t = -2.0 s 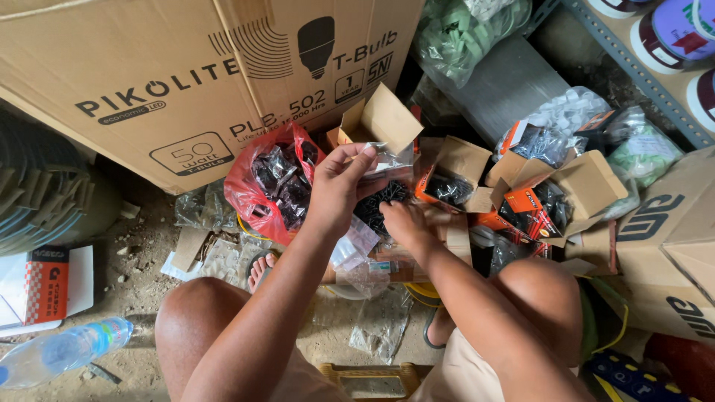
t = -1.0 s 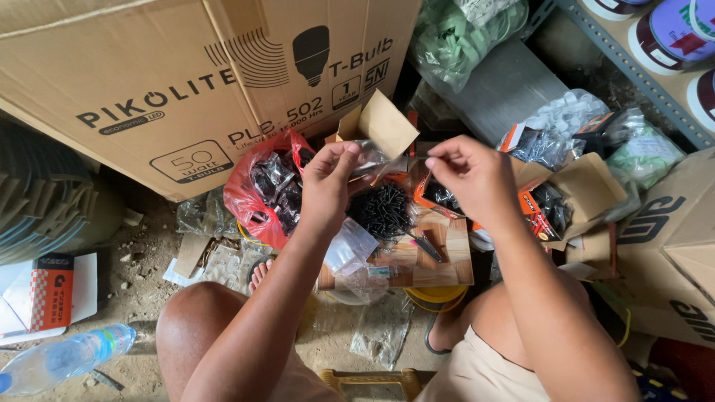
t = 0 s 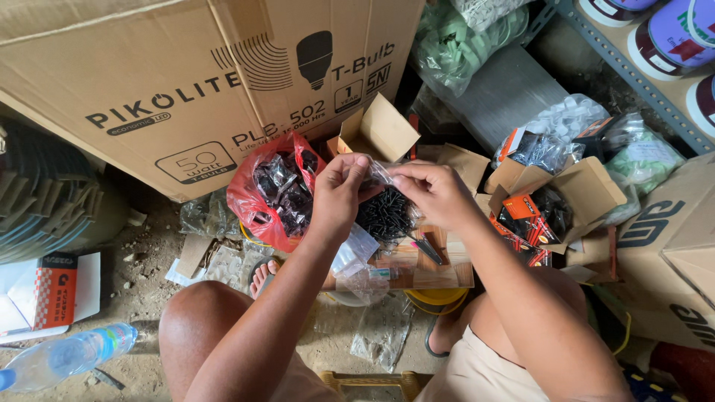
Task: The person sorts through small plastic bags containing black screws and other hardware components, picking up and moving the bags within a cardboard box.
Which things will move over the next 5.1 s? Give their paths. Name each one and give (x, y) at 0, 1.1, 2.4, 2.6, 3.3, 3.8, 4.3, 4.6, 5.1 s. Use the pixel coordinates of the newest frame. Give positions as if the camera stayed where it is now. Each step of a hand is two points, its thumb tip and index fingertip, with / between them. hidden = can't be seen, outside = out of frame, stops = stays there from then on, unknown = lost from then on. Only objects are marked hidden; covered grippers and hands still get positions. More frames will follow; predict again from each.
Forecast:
small clear plastic bag of screws: (377, 175) (375, 172) (367, 157) (369, 153) (380, 150) (392, 155) (390, 158) stops
black screw: hidden hidden hidden hidden (456, 127) (425, 144) hidden hidden hidden
left hand: (364, 157)/(370, 158) (352, 155)/(360, 159) (348, 150)/(356, 149) (347, 146)/(354, 145) (359, 142)/(365, 144) (367, 146)/(374, 145) (373, 148)/(381, 146) (374, 148)/(382, 146) (369, 148)/(377, 146)
right hand: (391, 179)/(384, 174) (404, 161)/(400, 161) (375, 197)/(381, 193) (405, 163)/(405, 146) (444, 141)/(441, 138) (433, 147)/(438, 138) (412, 152)/(412, 151) (410, 156)/(410, 156) (412, 171)/(401, 163)

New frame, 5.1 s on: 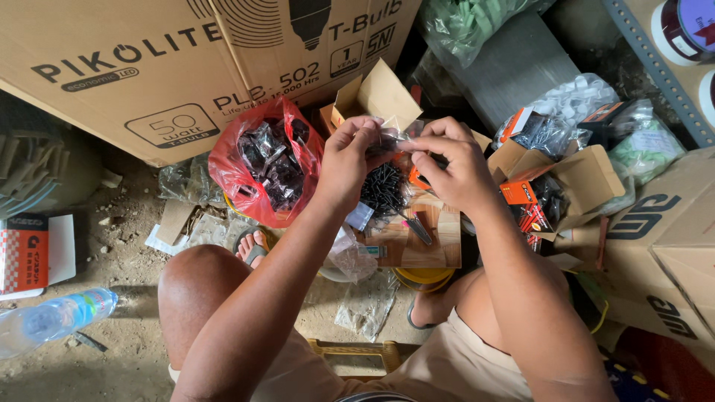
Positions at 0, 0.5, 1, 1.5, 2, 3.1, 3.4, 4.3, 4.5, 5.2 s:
small clear plastic bag of screws: (389, 137) (385, 133) (365, 125) (360, 128) (357, 127) (370, 131) (374, 133) (389, 138) (391, 144) (383, 143)
left hand: (369, 123)/(378, 121) (360, 115)/(368, 115) (344, 115)/(350, 118) (338, 118)/(347, 118) (334, 116)/(342, 117) (348, 117)/(355, 120) (352, 120)/(358, 123) (366, 128)/(370, 130) (368, 130)/(375, 133) (366, 128)/(375, 133)
right hand: (416, 153)/(404, 143) (421, 135)/(414, 129) (375, 198)/(374, 197) (352, 192)/(356, 188) (360, 184)/(362, 184) (421, 157)/(411, 154) (436, 143)/(439, 132) (435, 135)/(440, 124) (415, 146)/(422, 134) (404, 151)/(400, 143)

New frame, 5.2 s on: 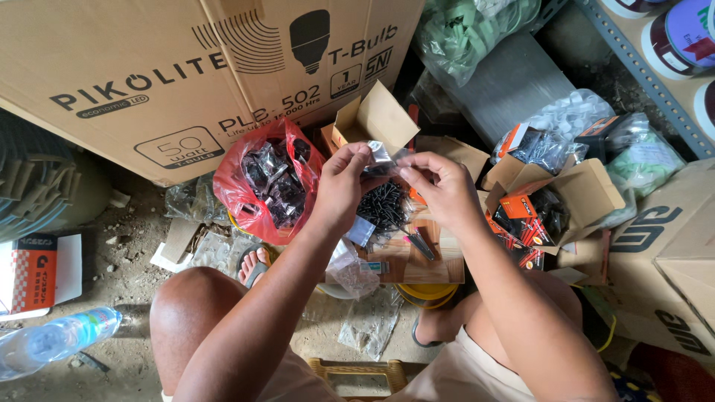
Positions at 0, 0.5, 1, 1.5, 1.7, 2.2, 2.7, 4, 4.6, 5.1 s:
small clear plastic bag of screws: (381, 162) (381, 161) (376, 157) (370, 154) (368, 154) (361, 151) (373, 154) (382, 162) (381, 161) (365, 158)
left hand: (365, 148)/(374, 153) (363, 148)/(373, 152) (354, 145)/(363, 146) (346, 143)/(354, 144) (345, 144)/(353, 145) (339, 140)/(348, 142) (349, 140)/(358, 141) (359, 149)/(368, 149) (361, 149)/(370, 151) (346, 142)/(354, 142)
right hand: (402, 170)/(398, 162) (406, 185)/(394, 166) (415, 161)/(408, 152) (379, 211)/(378, 209) (369, 210)/(367, 203) (375, 200)/(371, 195) (445, 160)/(446, 152) (406, 179)/(397, 167) (398, 175)/(394, 167) (388, 187)/(387, 198)

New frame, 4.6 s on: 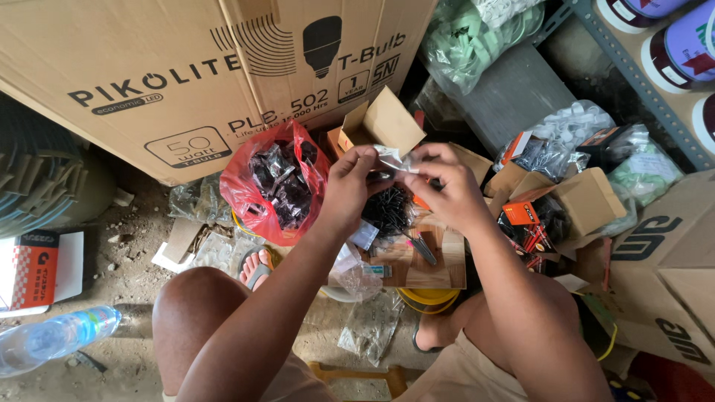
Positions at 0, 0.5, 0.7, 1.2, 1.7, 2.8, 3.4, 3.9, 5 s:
small clear plastic bag of screws: (390, 163) (374, 160) (374, 159) (377, 159) (377, 156) (393, 165) (392, 165) (382, 163) (376, 156)
left hand: (370, 151)/(379, 153) (356, 144)/(364, 144) (357, 144)/(363, 144) (357, 145)/(365, 145) (357, 141)/(364, 141) (368, 147)/(376, 147) (371, 148)/(380, 150) (362, 146)/(373, 148) (352, 139)/(363, 140)
right hand: (407, 177)/(403, 169) (394, 190)/(392, 201) (389, 220)/(391, 217) (386, 213)/(389, 210) (388, 181)/(388, 177) (425, 171)/(419, 162) (412, 167)/(411, 155) (405, 173)/(399, 162) (416, 162)/(413, 160)

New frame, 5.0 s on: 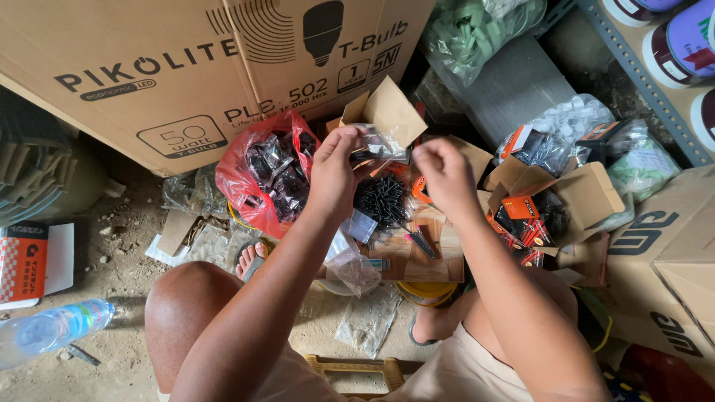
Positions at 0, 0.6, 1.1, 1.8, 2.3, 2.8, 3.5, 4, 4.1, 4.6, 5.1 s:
small clear plastic bag of screws: (378, 146) (374, 148) (376, 145) (384, 147) (385, 150) (392, 154) (384, 158) (391, 159) (392, 161) (380, 151) (379, 150)
left hand: (353, 129)/(364, 130) (353, 131)/(364, 130) (351, 129)/(362, 128) (357, 131)/(368, 131) (359, 131)/(371, 132) (367, 135)/(378, 136) (367, 138)/(378, 139) (372, 140)/(385, 142) (372, 141)/(383, 143) (356, 134)/(366, 143) (356, 135)/(364, 142)
right hand: (418, 154)/(415, 151) (381, 204)/(381, 200) (379, 183)/(380, 181) (441, 155)/(436, 142) (438, 158)/(429, 145) (425, 157)/(422, 152) (408, 164)/(403, 155) (407, 166)/(404, 159) (406, 167)/(404, 160) (392, 184)/(389, 185) (380, 212)/(383, 213)

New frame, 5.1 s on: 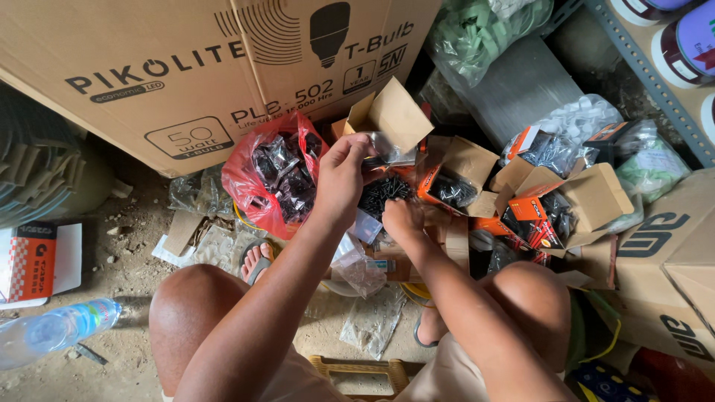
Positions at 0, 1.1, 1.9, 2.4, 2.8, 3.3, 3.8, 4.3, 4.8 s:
left hand: (364, 137)/(372, 144) (363, 134)/(373, 136) (377, 141)/(390, 145) (371, 139)/(383, 143) (374, 139)/(386, 142) (366, 137)/(377, 140) (364, 135)/(375, 140) (363, 136)/(373, 139) (360, 132)/(369, 132)
right hand: (386, 213)/(389, 214) (429, 161)/(425, 149) (421, 160)/(422, 151) (418, 162)/(411, 156) (423, 173)/(410, 154) (432, 151)/(423, 147) (401, 212)/(403, 216) (392, 211)/(395, 210) (412, 169)/(405, 161)

